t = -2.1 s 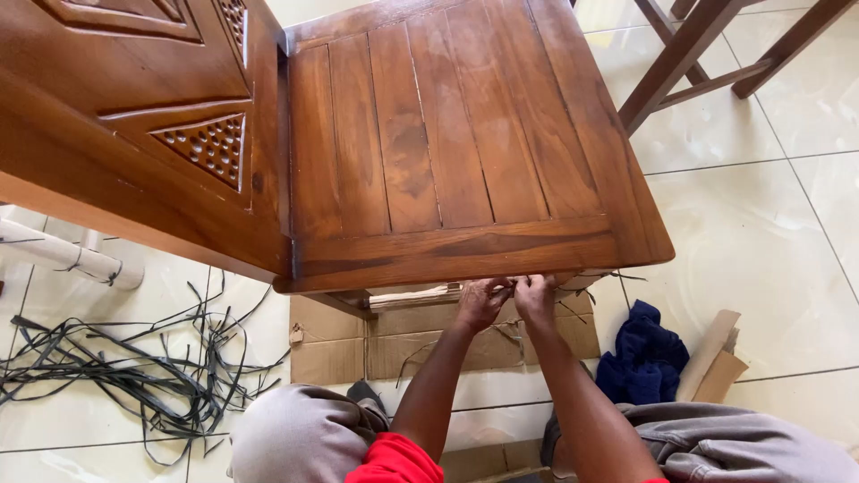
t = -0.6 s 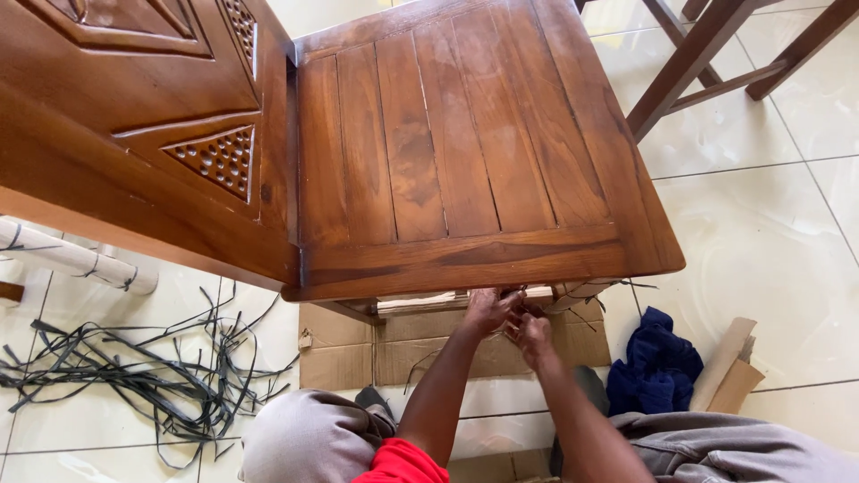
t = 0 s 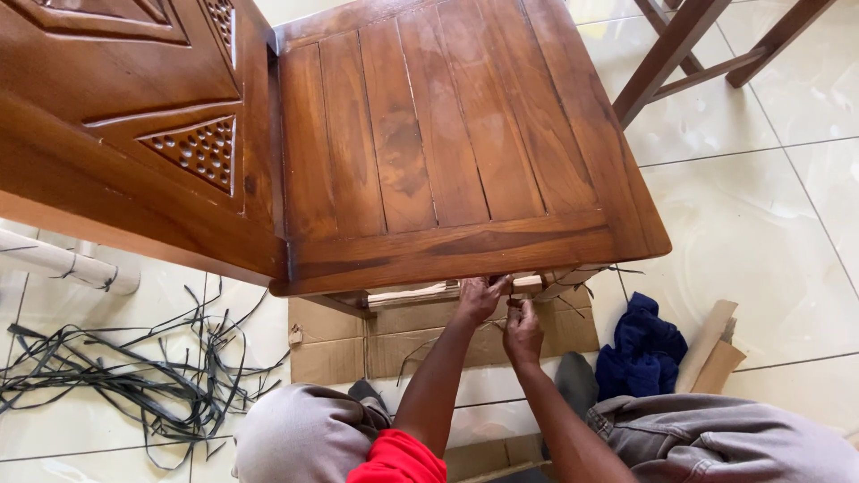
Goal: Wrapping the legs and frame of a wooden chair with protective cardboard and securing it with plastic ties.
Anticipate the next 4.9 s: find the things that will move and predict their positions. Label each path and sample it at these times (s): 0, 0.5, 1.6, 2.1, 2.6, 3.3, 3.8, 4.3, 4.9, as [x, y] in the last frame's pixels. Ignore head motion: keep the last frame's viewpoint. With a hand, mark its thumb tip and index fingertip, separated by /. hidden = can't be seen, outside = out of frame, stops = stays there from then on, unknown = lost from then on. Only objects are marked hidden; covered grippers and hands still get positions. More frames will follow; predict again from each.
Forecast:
left hand: [509, 280]/[504, 277] [509, 274]/[495, 291] [517, 289]/[516, 285] [511, 290]/[509, 287] [509, 298]/[511, 294] [507, 295]/[513, 289] [508, 292]/[513, 287] [507, 296]/[510, 284] [510, 296]/[513, 292]
right hand: [514, 311]/[509, 306] [514, 304]/[515, 306] [510, 298]/[513, 298] [508, 299]/[511, 301] [514, 294]/[519, 296] [515, 294]/[515, 294] [512, 297]/[511, 294] [515, 297]/[511, 291] [519, 295]/[518, 290]

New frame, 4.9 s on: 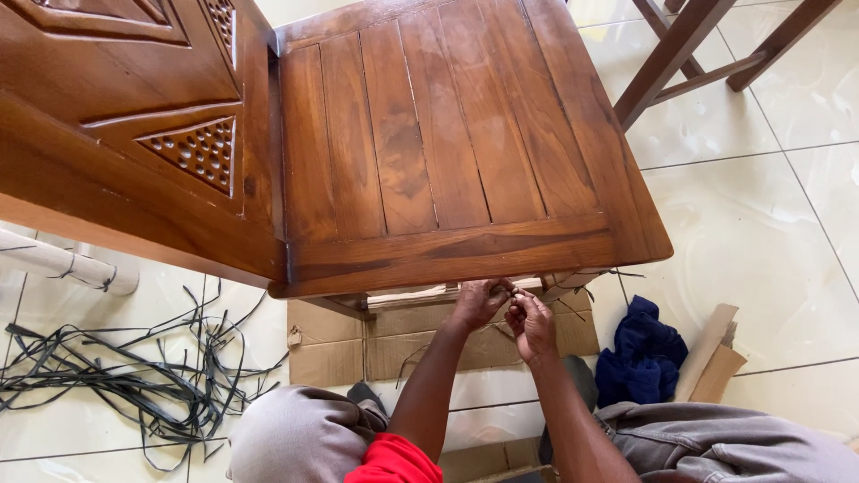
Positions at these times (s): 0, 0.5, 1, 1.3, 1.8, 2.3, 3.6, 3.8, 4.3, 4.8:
left hand: [509, 297]/[512, 292] [506, 287]/[506, 276] [505, 274]/[496, 284] [503, 275]/[494, 289] [513, 288]/[508, 277] [513, 291]/[512, 283] [507, 293]/[507, 288] stops

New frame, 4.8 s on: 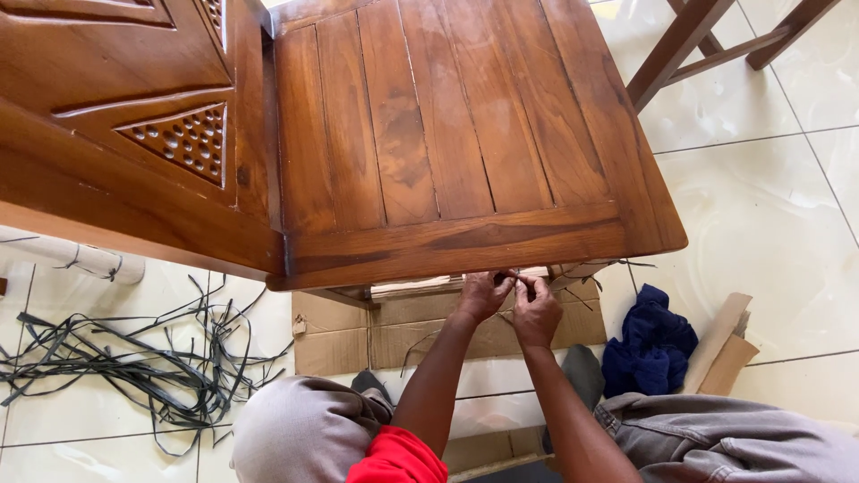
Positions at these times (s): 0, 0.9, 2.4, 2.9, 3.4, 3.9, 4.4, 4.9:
black plastic tie: [425, 337] [425, 337] [425, 337] [425, 337] [425, 337] [425, 337] [481, 333] [471, 348]
left hand: [511, 283]/[513, 279] [511, 283]/[510, 278] [507, 280]/[511, 277] [507, 275]/[503, 276] [507, 275]/[507, 273] [499, 277]/[502, 274] [466, 300]/[472, 296] [445, 359]/[446, 363]
right hand: [518, 283]/[520, 280] [517, 285]/[517, 282] [514, 283]/[515, 281] [515, 288]/[514, 292] [512, 306]/[515, 311] [494, 346]/[489, 339] [497, 346]/[493, 338] [509, 346]/[501, 337]

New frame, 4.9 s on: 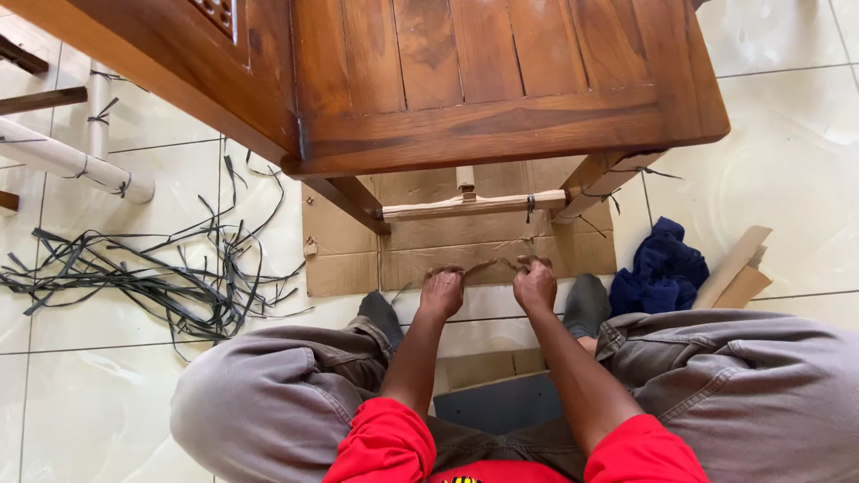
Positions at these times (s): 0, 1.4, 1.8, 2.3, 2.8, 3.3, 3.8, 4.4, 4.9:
black plastic tie: [489, 263] [504, 260] [503, 253] [494, 243] [491, 236] [492, 218] [494, 198] stops
left hand: [460, 283]/[460, 287] [494, 279]/[502, 274] [492, 212]/[497, 203] [489, 193]/[484, 203] [481, 211]/[483, 203] [499, 201]/[483, 217] [495, 204]/[490, 202] [493, 207]/[493, 208] [492, 201]/[491, 200]
right hand: [524, 270]/[517, 262] [504, 256]/[510, 249] [509, 236]/[513, 230] [496, 222]/[500, 214] [496, 222]/[499, 215] [490, 222]/[484, 223] [507, 196]/[505, 204] [507, 192]/[506, 201] [520, 204]/[504, 223]

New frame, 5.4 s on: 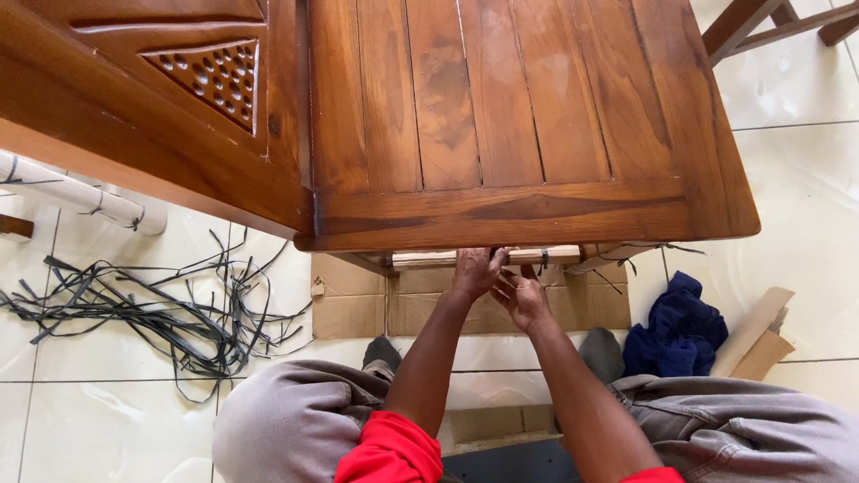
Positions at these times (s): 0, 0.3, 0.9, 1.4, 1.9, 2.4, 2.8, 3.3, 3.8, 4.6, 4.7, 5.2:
left hand: [504, 256]/[498, 241] [505, 252]/[499, 240] [507, 257]/[507, 247] [506, 259]/[507, 255] [504, 259]/[508, 255] [509, 262]/[508, 256] [512, 265]/[513, 260] stops
right hand: [506, 278]/[520, 264] [498, 279]/[513, 263] [502, 277]/[500, 278] [508, 286]/[501, 299] [506, 281]/[507, 285] [503, 284]/[505, 289] [502, 287]/[504, 292] [504, 283]/[500, 284] [511, 277]/[508, 279] stops

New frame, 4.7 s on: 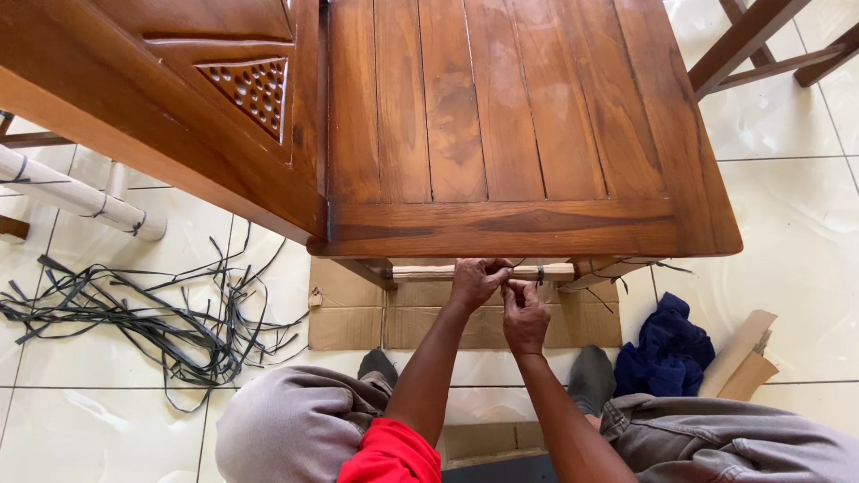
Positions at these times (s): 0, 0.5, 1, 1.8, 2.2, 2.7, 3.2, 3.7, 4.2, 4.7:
left hand: [507, 274]/[511, 268] [509, 277]/[513, 272] [507, 280]/[510, 276] [506, 277]/[509, 271] [508, 277]/[511, 271] [508, 274]/[510, 269] [509, 261]/[504, 272] [512, 273]/[506, 269] [505, 263]/[507, 261] [502, 254]/[492, 277]

